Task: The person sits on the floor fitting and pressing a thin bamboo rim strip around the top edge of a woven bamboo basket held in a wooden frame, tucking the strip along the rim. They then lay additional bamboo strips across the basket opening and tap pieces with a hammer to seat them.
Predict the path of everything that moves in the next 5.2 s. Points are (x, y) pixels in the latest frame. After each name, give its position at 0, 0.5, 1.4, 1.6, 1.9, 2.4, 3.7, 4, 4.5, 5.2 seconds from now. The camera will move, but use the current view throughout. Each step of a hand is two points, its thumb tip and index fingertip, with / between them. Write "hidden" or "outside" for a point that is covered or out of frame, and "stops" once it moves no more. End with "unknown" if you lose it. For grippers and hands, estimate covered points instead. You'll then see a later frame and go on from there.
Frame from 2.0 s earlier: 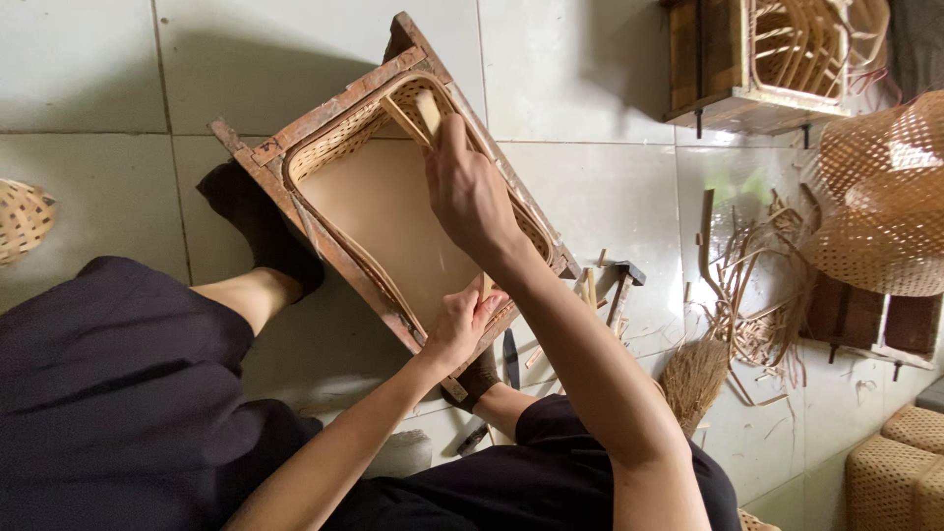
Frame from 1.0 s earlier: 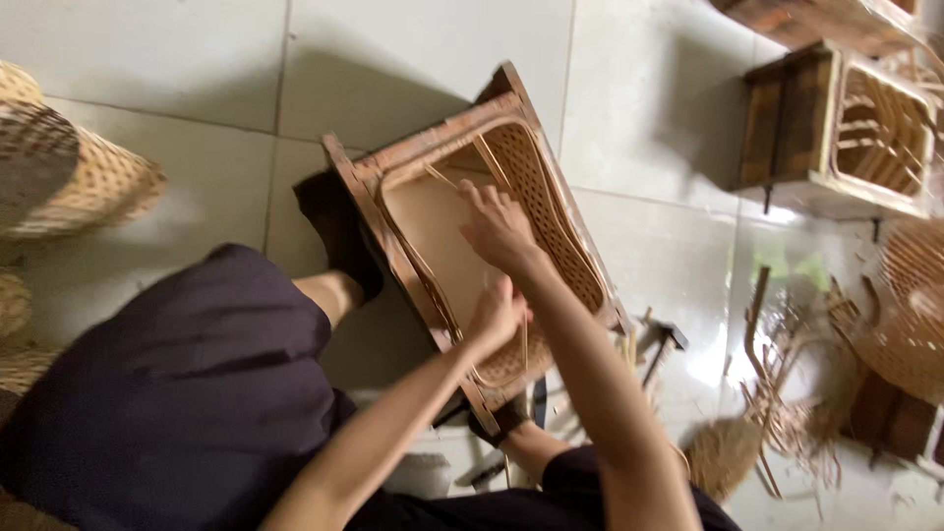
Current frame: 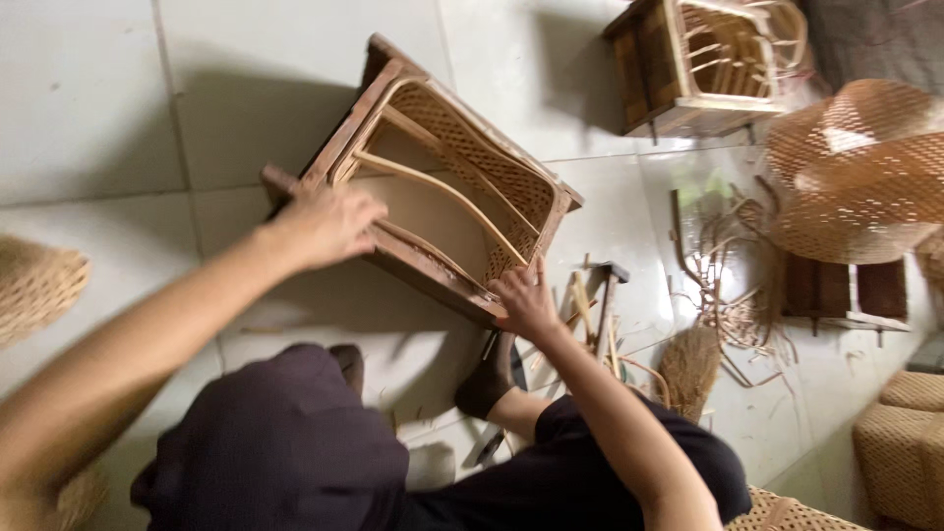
wooden frame with woven basket: (435, 184) (427, 208) (422, 228) (421, 227) (423, 224) (423, 224) (426, 228) (422, 235) stops
hammer: (606, 302) (606, 302) (556, 312) (574, 307) (568, 310) (553, 343) (605, 268) (614, 289) (609, 302) (609, 302)
short bamboo strip: hidden hidden hidden hidden hidden hidden hidden hidden (569, 308) (482, 334)
left hand: (373, 252)/(380, 214) (394, 319)/(414, 277) (416, 353)/(421, 312) (409, 354)/(421, 309) (417, 352)/(421, 308) (419, 347)/(421, 307) (421, 353)/(422, 312) (426, 362)/(421, 326) (441, 343)/(436, 339) (447, 335)/(442, 334)
right hand: (495, 321)/(489, 284) (593, 300)/(614, 287) (545, 343)/(552, 327) (554, 338)/(565, 321) (550, 341)/(559, 325) (540, 381)/(549, 365) (592, 278)/(604, 274) (600, 301)/(620, 297) (559, 326)/(570, 321) (481, 348)/(478, 342)

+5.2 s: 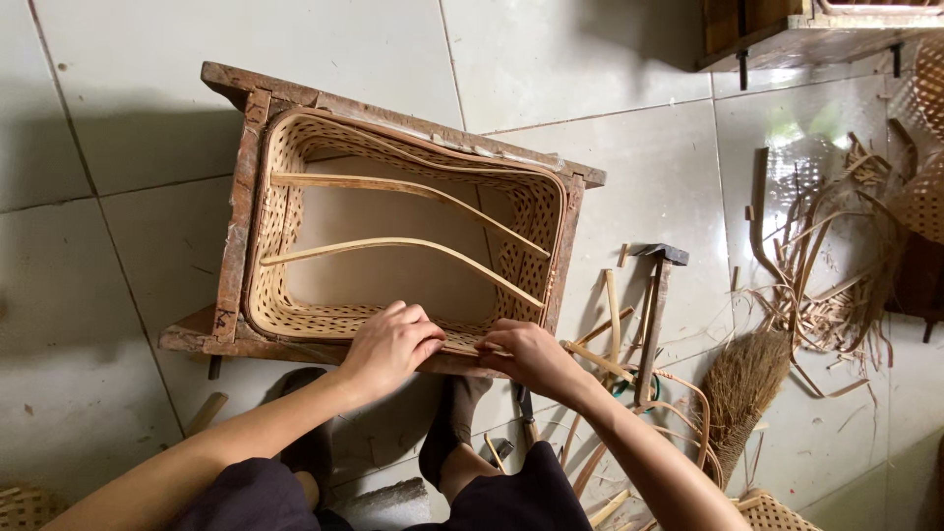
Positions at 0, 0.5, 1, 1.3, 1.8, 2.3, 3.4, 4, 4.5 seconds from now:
short bamboo strip: (479, 347) (485, 341) (509, 306) (525, 289) (502, 283) (506, 275) (490, 274) stops
short bamboo strip: (612, 313) (612, 313) (612, 313) (612, 313) (612, 313) (612, 313) (605, 307) (472, 268) (459, 269)
left hand: (439, 343)/(434, 340) (440, 374)/(432, 336) (421, 378)/(434, 343) (419, 376)/(434, 339) (423, 364)/(431, 341) (477, 153)/(485, 150) (389, 386)/(389, 340) (389, 369)/(387, 338) (428, 237)/(428, 210)
right hand: (480, 360)/(478, 349) (482, 363)/(492, 351) (534, 271)/(530, 265) (581, 184)/(550, 188) (530, 180)/(514, 192) (509, 185)/(509, 197) (602, 288)/(616, 273) (526, 173)/(518, 164) (484, 178)/(480, 175)

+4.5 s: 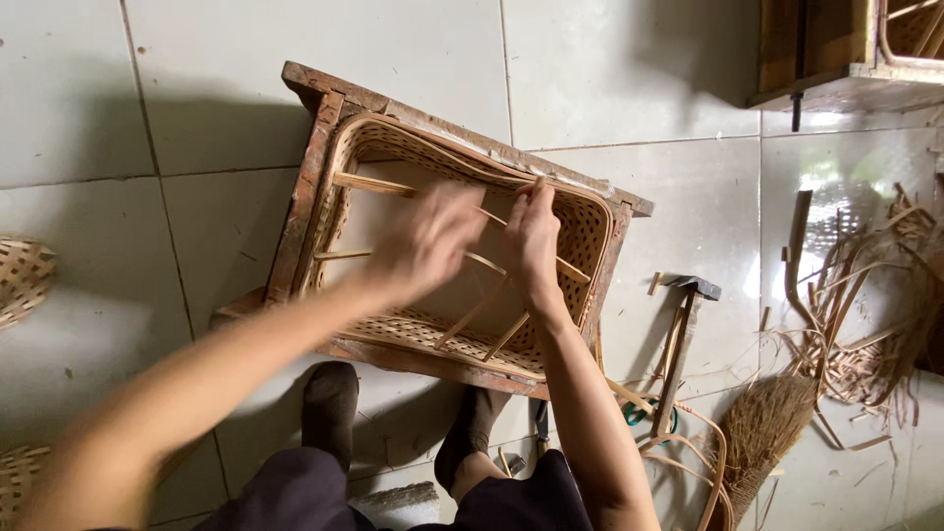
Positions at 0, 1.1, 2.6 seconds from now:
short bamboo strip: (499, 288) (504, 280) (498, 266)
left hand: (469, 252)/(472, 225) (508, 153)/(505, 156) (381, 387)/(385, 343)
right hand: (528, 197)/(524, 194) (500, 199)/(509, 197) (735, 260)/(734, 237)

